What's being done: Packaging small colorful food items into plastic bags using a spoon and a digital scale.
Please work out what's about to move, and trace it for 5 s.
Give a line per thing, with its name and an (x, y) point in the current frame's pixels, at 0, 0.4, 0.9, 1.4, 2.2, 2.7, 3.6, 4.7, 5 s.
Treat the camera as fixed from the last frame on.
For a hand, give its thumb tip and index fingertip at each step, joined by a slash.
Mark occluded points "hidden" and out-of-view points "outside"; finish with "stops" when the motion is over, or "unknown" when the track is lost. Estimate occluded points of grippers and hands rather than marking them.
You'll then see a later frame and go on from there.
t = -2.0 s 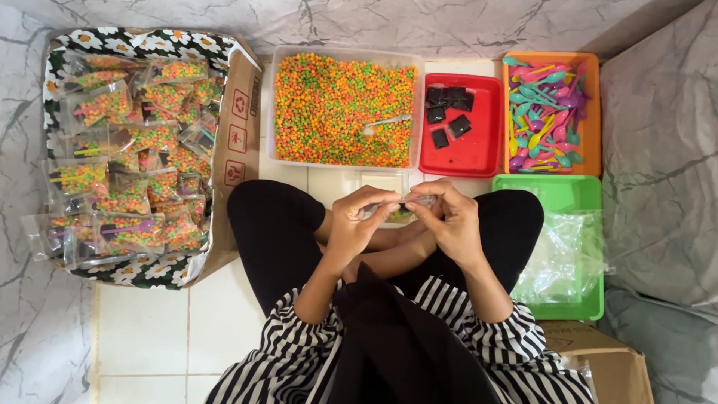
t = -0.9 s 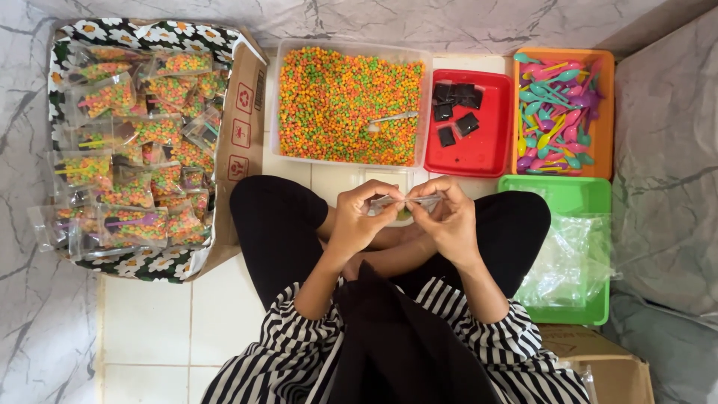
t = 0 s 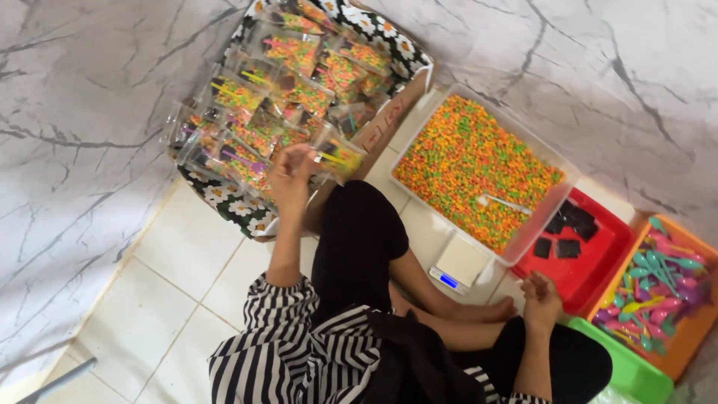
clear bag of colorful snacks: (337, 155) (343, 109) hidden hidden hidden hidden (367, 95) stops
small clear zip bag: hidden hidden hidden hidden hidden (607, 389) (526, 334) (529, 330) (543, 327)
left hand: (312, 152)/(307, 149) (316, 97)/(316, 93) (377, 157)/(376, 138) (401, 218)/(406, 205) (412, 242)/(414, 234) (536, 322)/(562, 313) (518, 333)/(541, 305) (521, 356)/(570, 330) (534, 357)/(567, 331)
right hand: (530, 280)/(535, 270) (518, 276)/(522, 269) (525, 280)/(531, 274) (615, 361)/(624, 357) (585, 389)/(587, 390) outside (546, 351)/(557, 344) (523, 346)/(533, 348) (540, 347)/(547, 352)

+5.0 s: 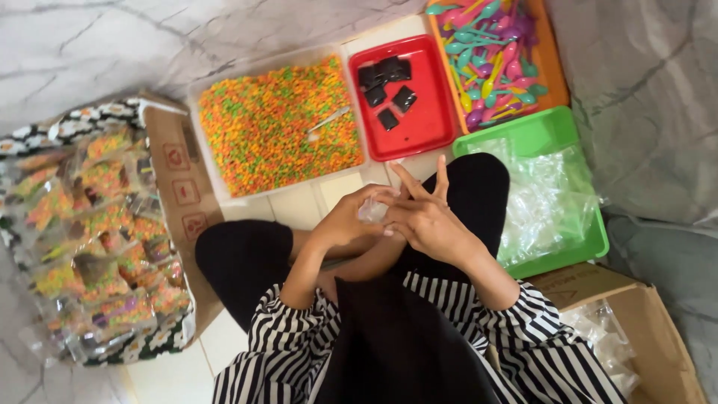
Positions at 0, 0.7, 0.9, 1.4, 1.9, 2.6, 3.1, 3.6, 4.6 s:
small clear zip bag: (374, 210) (430, 137) (450, 129) (447, 132) (371, 188) (313, 200) (249, 185) (220, 172) (246, 148)
yellow plastic spoon: hidden hidden (503, 63) (511, 58) (406, 154) (306, 174) (251, 184) (220, 173) (248, 149)
metal spoon: (328, 121) (328, 121) (328, 121) (328, 121) (328, 121) (328, 121) (329, 130) (299, 128) (301, 106)
left hand: (393, 235)/(399, 190) (439, 150)/(440, 119) (465, 140)/(459, 109) (460, 146)/(456, 112) (387, 203)/(382, 166) (329, 203)/(318, 179) (269, 184)/(245, 165) (236, 169)/(210, 153) (259, 147)/(233, 127)
right hand: (381, 228)/(388, 227) (497, 88)/(496, 84) (491, 78)/(499, 77) (498, 75)/(527, 39) (410, 153)/(428, 111) (297, 208)/(304, 201) (338, 127)/(335, 121) (308, 109)/(307, 114) (313, 79)/(307, 71)

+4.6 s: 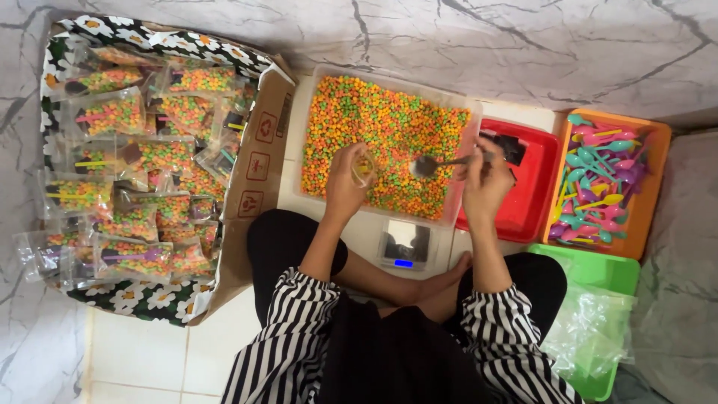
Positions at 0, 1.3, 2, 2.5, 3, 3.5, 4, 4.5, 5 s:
small clear zip bag: (362, 168) (366, 161) (359, 164) (390, 155) (365, 163) (357, 162) (397, 164) (386, 179) (408, 221)
yellow plastic spoon: (363, 169) (367, 161) (360, 164) hidden hidden hidden hidden hidden (404, 237)
metal spoon: (447, 163) (447, 129) (429, 138) (427, 151) (425, 161) (421, 171) (433, 166) (446, 160) (421, 156)
left hand: (374, 173)/(363, 142) (380, 166)/(366, 134) (372, 170)/(357, 138) (402, 164)/(396, 127) (368, 152)/(355, 122) (370, 168)/(358, 130) (406, 171)/(405, 130) (405, 182)/(392, 154) (408, 230)/(401, 197)
right hand: (480, 151)/(478, 139) (480, 135)/(478, 123) (460, 128)/(458, 120) (406, 171)/(405, 158) (460, 164)/(458, 154) (456, 162)/(456, 154) (400, 179)/(397, 164) (483, 170)/(485, 157) (424, 228)/(433, 197)

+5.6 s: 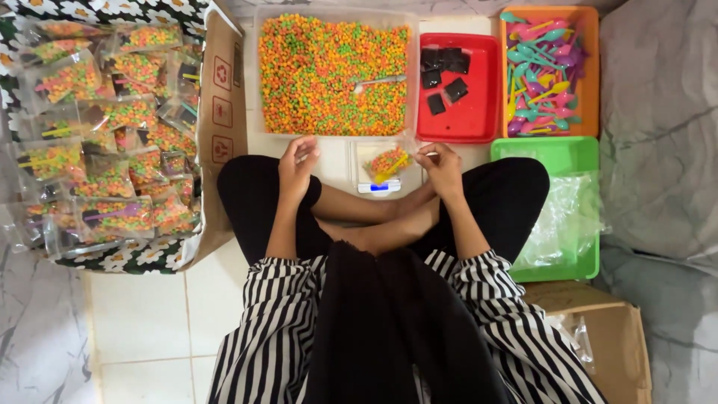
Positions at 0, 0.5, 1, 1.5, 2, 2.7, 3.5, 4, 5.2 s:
small clear zip bag: (389, 162) (388, 163) (388, 165) (388, 165) (388, 165) (404, 152) (420, 96) (428, 95) (397, 143)
small dark sachet: hidden hidden hidden hidden hidden hidden (446, 59) (466, 27) (400, 141)
left hand: (319, 149)/(312, 137) (325, 169)/(320, 156) (327, 170)/(321, 157) (328, 169)/(324, 170) (331, 166)/(325, 181) (415, 169)/(412, 123) (443, 97)/(428, 75) (442, 96)/(432, 72) (399, 141)/(412, 113)
right hand: (417, 156)/(420, 152) (420, 159)/(424, 156) (415, 165)/(429, 158) (430, 152)/(439, 146) (423, 155)/(431, 152) (419, 145)/(420, 143) (441, 54)/(444, 50) (477, 19)/(478, 16) (423, 132)/(414, 132)

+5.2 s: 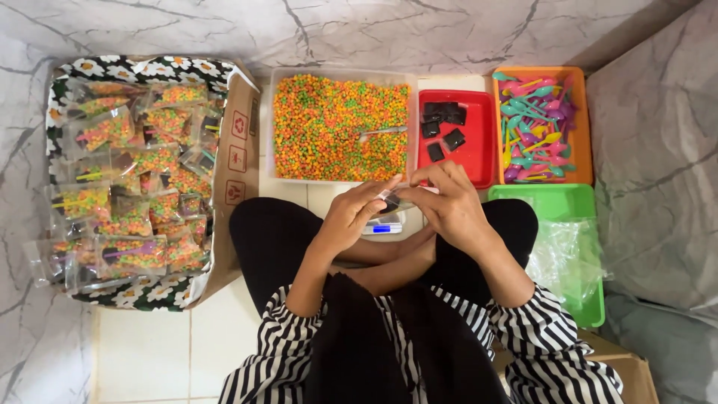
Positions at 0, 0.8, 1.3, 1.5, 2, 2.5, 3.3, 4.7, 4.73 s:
small clear zip bag: (389, 201) (390, 208) (399, 217) (401, 218) (404, 223) (397, 217) (154, 227) (190, 187) (190, 187)
yellow plastic spoon: hidden hidden hidden hidden (404, 226) (400, 220) (157, 223) (192, 186) (192, 186)
small dark sachet: (389, 202) (392, 206) hidden hidden hidden hidden (113, 236) hidden hidden
left hand: (388, 202)/(400, 177) (412, 219)/(410, 199) (416, 217)/(413, 208) (412, 217)/(411, 211) (407, 214)/(406, 206) (400, 212)/(401, 205) (99, 245)/(94, 240) (297, 209)/(293, 200) (297, 209)/(294, 200)
right hand: (410, 194)/(402, 194) (412, 214)/(400, 204) (417, 218)/(416, 211) (418, 217)/(422, 209) (409, 215)/(418, 197) (405, 213)/(420, 193) (431, 187)/(433, 178) (562, 198)/(564, 191) (567, 206)/(568, 199)

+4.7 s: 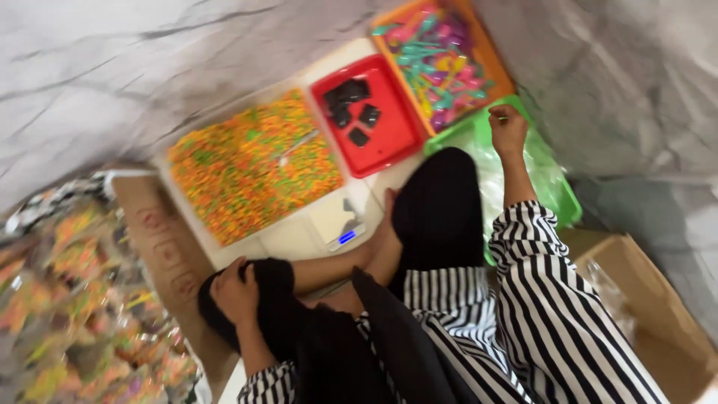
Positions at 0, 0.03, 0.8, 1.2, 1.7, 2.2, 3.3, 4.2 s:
small clear zip bag: hidden hidden hidden (514, 151) (412, 212) (383, 230) (421, 127) (373, 183)
left hand: (250, 265)/(241, 258) (250, 265)/(242, 257) (259, 260)/(253, 252) (389, 211)/(378, 180) (415, 215)/(392, 183) (407, 241)/(392, 200) (436, 139)/(417, 110) (395, 197)/(376, 162)
right hand: (492, 114)/(490, 107) (500, 120)/(498, 113) (518, 168)/(516, 156) (532, 154)/(535, 148) (439, 209)/(438, 196) (401, 228)/(408, 227) (444, 87)/(441, 86) (426, 136)/(433, 117)

